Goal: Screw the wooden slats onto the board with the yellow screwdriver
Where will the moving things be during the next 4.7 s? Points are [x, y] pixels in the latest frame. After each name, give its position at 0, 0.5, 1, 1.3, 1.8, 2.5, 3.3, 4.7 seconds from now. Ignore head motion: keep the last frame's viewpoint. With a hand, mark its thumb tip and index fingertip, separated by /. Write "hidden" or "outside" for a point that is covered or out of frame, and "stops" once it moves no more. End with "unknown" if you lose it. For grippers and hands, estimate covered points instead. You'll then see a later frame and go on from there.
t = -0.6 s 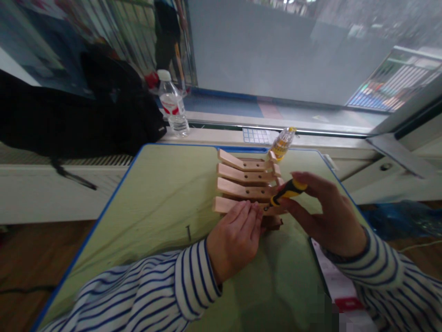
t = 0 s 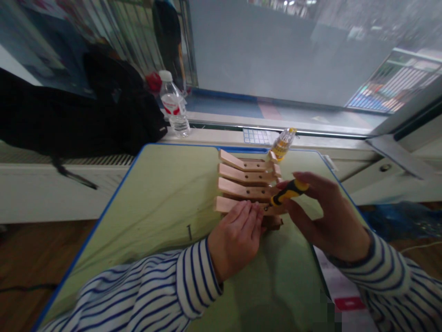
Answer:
yellow and black screwdriver: [287, 193] [287, 193] [287, 192] [284, 194] [286, 193] [289, 193] [291, 194] [300, 198]
left hand: [264, 227]/[264, 212] [264, 227]/[265, 211] [264, 227]/[264, 211] [263, 227]/[263, 211] [264, 227]/[264, 211] [265, 229]/[266, 212] [265, 230]/[266, 213] [292, 209]/[293, 195]
right hand: [288, 210]/[294, 176] [288, 205]/[298, 176] [285, 205]/[294, 176] [289, 207]/[290, 177] [288, 204]/[294, 179] [289, 207]/[294, 179] [290, 207]/[296, 179] [311, 215]/[308, 190]

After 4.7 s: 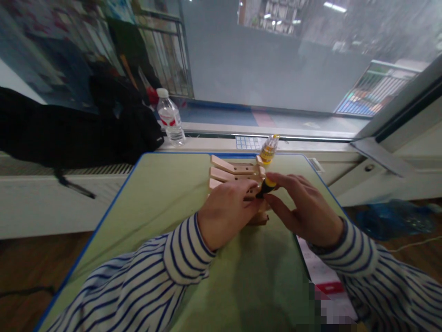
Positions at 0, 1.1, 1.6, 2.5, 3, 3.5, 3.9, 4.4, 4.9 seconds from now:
left hand: [261, 198]/[263, 188] [267, 198]/[270, 191] [266, 196]/[273, 188] [266, 197]/[272, 186] [267, 196]/[272, 185] [264, 195]/[266, 189] [267, 193]/[271, 186] [268, 196]/[267, 188] [263, 196]/[265, 191]
right hand: [271, 200]/[266, 180] [270, 194]/[259, 178] [271, 195]/[266, 180] [269, 195]/[260, 181] [270, 194]/[263, 182] [268, 194]/[256, 175] [269, 193]/[260, 180] [267, 192]/[262, 179] [268, 192]/[256, 181]

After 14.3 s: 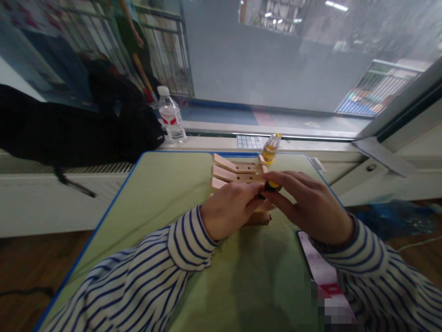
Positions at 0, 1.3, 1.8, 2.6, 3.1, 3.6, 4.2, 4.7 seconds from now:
left hand: [262, 197]/[270, 194] [257, 200]/[264, 194] [260, 199]/[270, 192] [259, 201]/[259, 196] [259, 199]/[266, 193] [263, 198]/[269, 190] [259, 202]/[260, 195] [259, 200]/[263, 194]
right hand: [268, 197]/[263, 179] [268, 196]/[256, 183] [268, 197]/[260, 181] [265, 199]/[253, 180] [264, 196]/[256, 182] [265, 195]/[257, 180] [265, 195]/[253, 174] [266, 196]/[254, 182]

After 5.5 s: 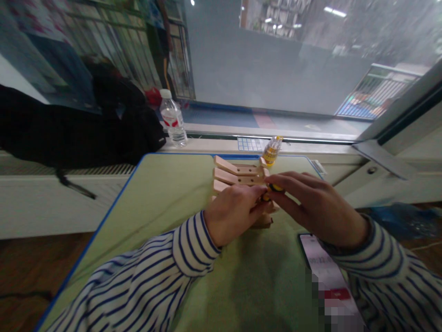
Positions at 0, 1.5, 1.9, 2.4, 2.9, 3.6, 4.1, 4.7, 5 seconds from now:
left hand: [270, 205]/[273, 195] [268, 199]/[270, 196] [272, 201]/[268, 194] [269, 203]/[264, 199] [270, 202]/[268, 197] [270, 200]/[270, 197] [267, 201]/[261, 196] [265, 201]/[263, 197] [267, 200]/[267, 194]
right hand: [273, 198]/[264, 187] [270, 198]/[262, 184] [270, 196]/[260, 183] [268, 198]/[259, 181] [270, 196]/[263, 185] [270, 197]/[265, 186] [263, 199]/[256, 182] [267, 198]/[259, 185] [268, 197]/[262, 184]

